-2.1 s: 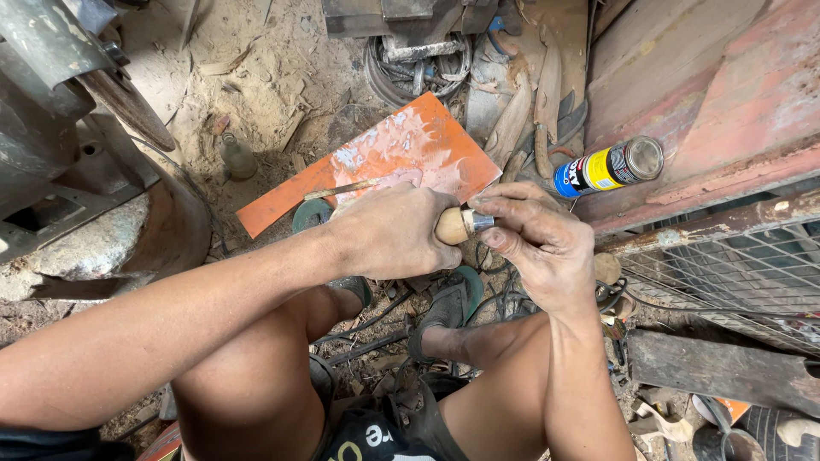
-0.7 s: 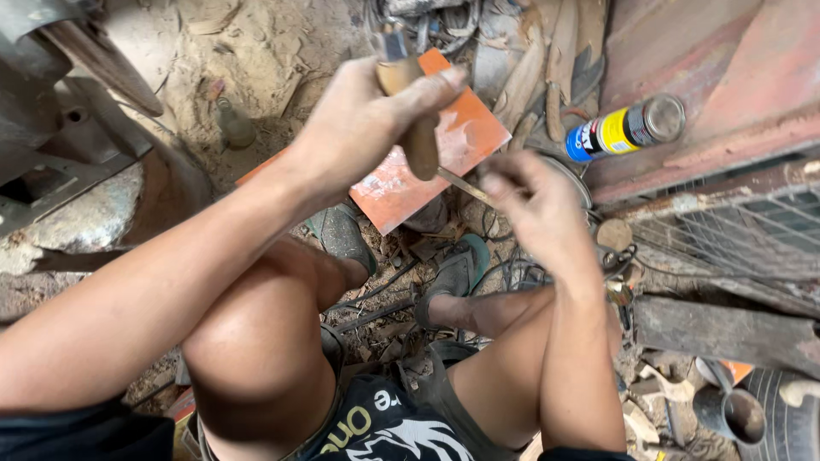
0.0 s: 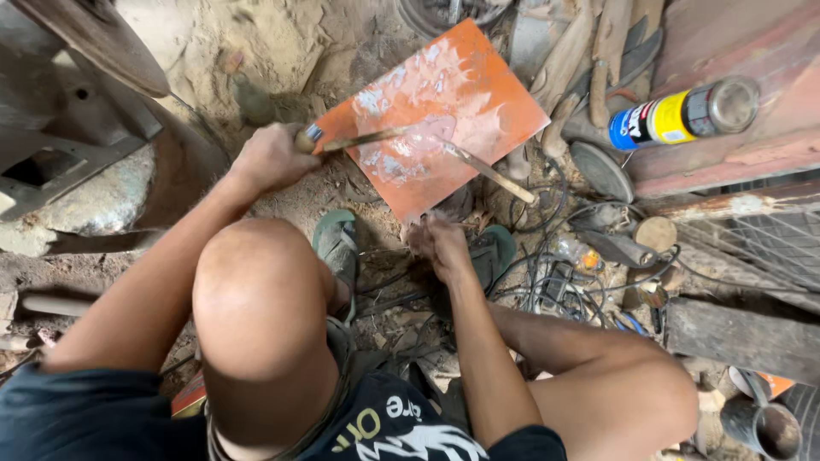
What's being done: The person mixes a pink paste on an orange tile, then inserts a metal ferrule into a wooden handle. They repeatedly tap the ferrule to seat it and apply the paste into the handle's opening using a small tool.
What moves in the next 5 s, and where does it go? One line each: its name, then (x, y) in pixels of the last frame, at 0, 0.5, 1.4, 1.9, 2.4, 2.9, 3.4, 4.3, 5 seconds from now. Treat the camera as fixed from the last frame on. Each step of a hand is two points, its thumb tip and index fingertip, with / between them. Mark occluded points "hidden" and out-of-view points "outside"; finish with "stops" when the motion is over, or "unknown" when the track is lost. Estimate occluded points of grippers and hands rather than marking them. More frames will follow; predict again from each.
wooden handle: (300, 142) (262, 175) (458, 175) (534, 207) (708, 246) (531, 181) (476, 199) (493, 175) (725, 259)
metal ferrule: (313, 133) (312, 162) (399, 166) (477, 202) (477, 199) (477, 197) (441, 241) (429, 209) (610, 250)
rusty sledge hammer: (58, 305) (58, 305) (58, 305) (58, 305) (58, 305) (58, 305) (58, 305) (58, 305) (172, 231)
left hand: (321, 157)/(314, 133) (312, 175)/(306, 153) (439, 190)/(456, 164) (413, 229)/(417, 220) (402, 226)/(406, 229) (442, 209)/(442, 192) (397, 208)/(395, 192) (243, 324)/(210, 298) (241, 300)/(244, 283)
right hand: (427, 204)/(419, 214) (450, 181)/(442, 188) (470, 189)/(452, 179) (547, 206)/(561, 194) (678, 245)/(742, 254) (518, 195)/(546, 185) (475, 207)/(493, 189) (490, 191)/(525, 164) (726, 268)/(752, 267)

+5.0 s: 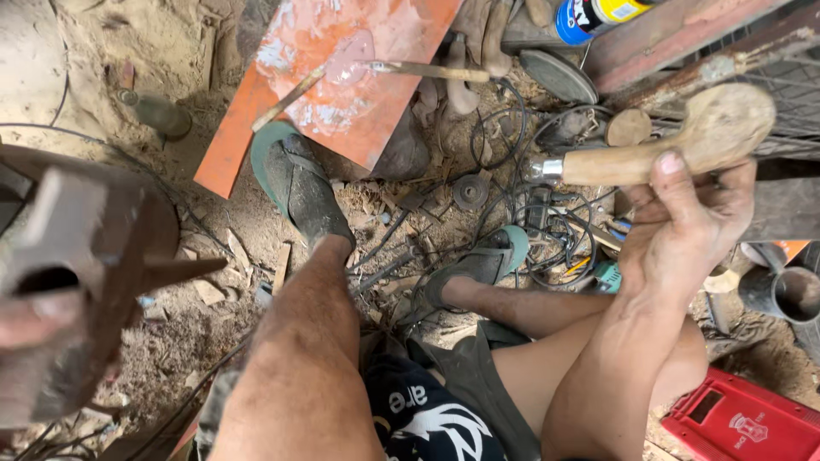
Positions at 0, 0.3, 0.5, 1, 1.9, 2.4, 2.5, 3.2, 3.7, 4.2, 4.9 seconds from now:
wooden handle: (669, 145) (687, 171) (681, 188) (721, 221) (564, 154) (509, 153) (528, 141) (504, 113) (396, 115) (373, 122) (418, 174)
metal ferrule: (547, 169) (566, 179) (576, 196) (611, 215) hidden hidden hidden (461, 104) (389, 46) (404, 70) hidden
rusty sledge hammer: (70, 288) (254, 234) (417, 210) (482, 177) (438, 216) (423, 226) stops
left hand: (168, 336)/(182, 313) (342, 270)/(326, 249) (493, 193)/(468, 203) (422, 231)/(428, 201) (436, 239)/(416, 201) (407, 224)/(396, 215) (388, 229)/(392, 218) (456, 145)/(456, 104) (393, 117)/(398, 86) (397, 147)/(371, 104) (403, 191)/(400, 160)
right hand: (670, 156)/(701, 145) (695, 170)/(718, 169) (683, 198)/(713, 185) (732, 226)/(757, 215) (547, 161)/(578, 152) (505, 154)/(529, 135) (508, 152)/(529, 141) (522, 125)/(554, 95) (394, 176)/(419, 117) (427, 171)/(453, 99) (445, 156)/(447, 142)

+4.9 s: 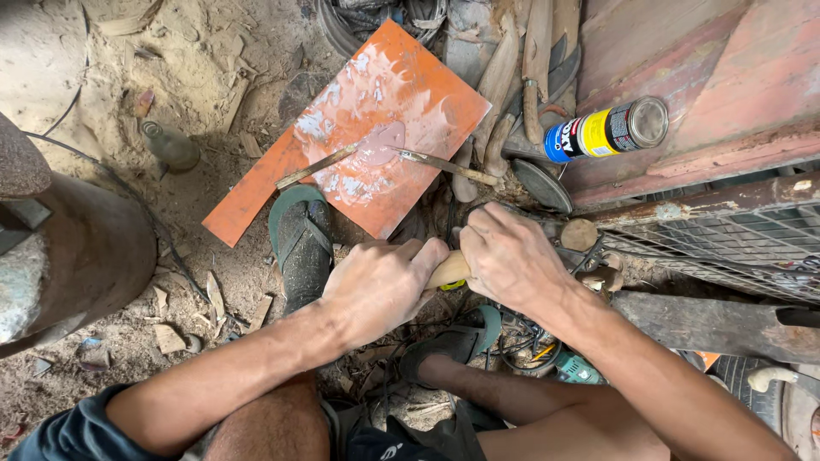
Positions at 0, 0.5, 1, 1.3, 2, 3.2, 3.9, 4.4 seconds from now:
wooden handle: (445, 269) (438, 283) (433, 227) (439, 235) (440, 236) (406, 263) (422, 267) (416, 264)
metal ferrule: hidden hidden (443, 171) (441, 173) (466, 212) (505, 240) (454, 252) (441, 247)
left hand: (428, 281)/(431, 255) (421, 309)/(431, 270) (443, 229)/(451, 199) (454, 244)/(455, 203) (456, 273)/(445, 212) (430, 289)/(426, 261) (441, 294)/(436, 259) (441, 290)/(445, 253)
right hand: (469, 257)/(475, 247) (471, 272)/(477, 260) (449, 271)/(469, 213) (409, 291)/(442, 232) (446, 280)/(465, 242) (533, 205)/(503, 242) (461, 265)/(458, 239) (445, 261)/(441, 229)

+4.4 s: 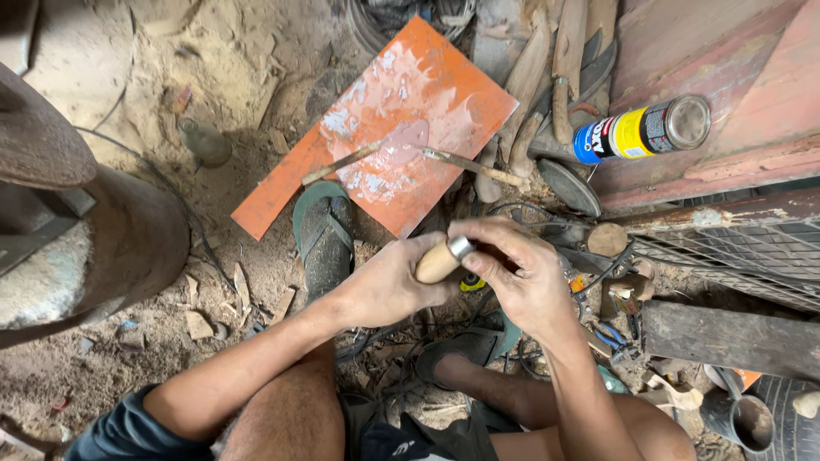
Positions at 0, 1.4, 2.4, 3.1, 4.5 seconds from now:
wooden handle: (436, 264) (534, 263) (461, 239) (448, 254) (526, 254)
metal ferrule: (461, 247) hidden (433, 182) (446, 179) hidden
left hand: (460, 290)/(465, 253) (416, 244)/(418, 240) (430, 224)/(433, 167) (423, 221)/(430, 174) (409, 242)/(403, 216)
right hand: (465, 262)/(462, 229) (533, 248)/(547, 244) (464, 280)/(492, 244) (418, 298)/(469, 282) (520, 246)/(527, 242)

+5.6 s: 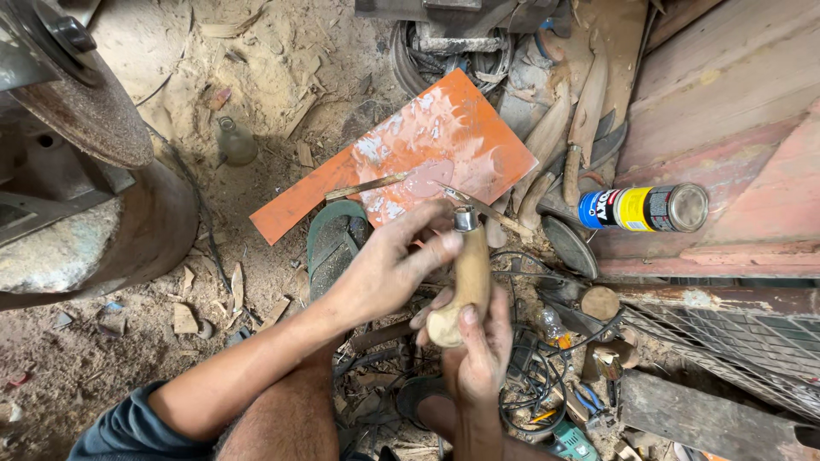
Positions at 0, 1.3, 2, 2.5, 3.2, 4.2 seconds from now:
wooden handle: (468, 284) (471, 322) (473, 327) (395, 264) (434, 294) (436, 297)
metal ferrule: (466, 219) (460, 271) (471, 264) (473, 263) (475, 262) (484, 237)
left hand: (457, 241)/(468, 216) (458, 271)/(467, 260) (462, 295)/(474, 274) (442, 276)/(443, 257) (473, 322)/(460, 314) (467, 306)/(467, 287)
right hand: (472, 310)/(467, 274) (462, 345)/(481, 311) (465, 350)/(472, 313) (488, 261)/(494, 253) (552, 241)/(497, 266) (553, 208)/(496, 235)

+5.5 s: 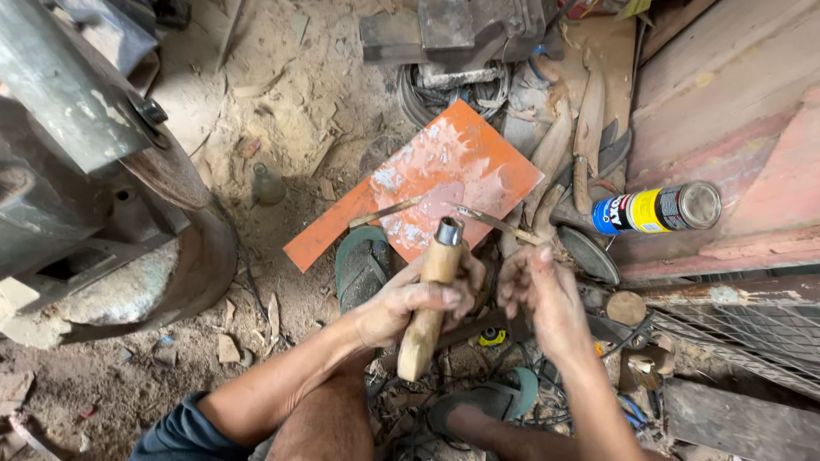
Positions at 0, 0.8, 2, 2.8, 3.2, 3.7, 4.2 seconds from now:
wooden handle: (429, 305) (469, 287) (494, 321) (499, 303) (480, 303) (486, 338) (487, 349)
metal ferrule: (448, 232) (482, 239) hidden (535, 257) (513, 250) hidden hidden
left hand: (455, 297)/(474, 276) (466, 282)/(479, 250) (471, 315)/(485, 300) (520, 331)/(511, 318) (498, 315)/(501, 304) (511, 368)/(514, 345) (454, 358)/(468, 333)
right hand: (546, 254)/(507, 276) (451, 333)/(467, 297) (536, 293)/(527, 334) (617, 260)/(558, 283) (587, 292)/(536, 293) (537, 289)/(550, 292) (515, 352)/(514, 351)

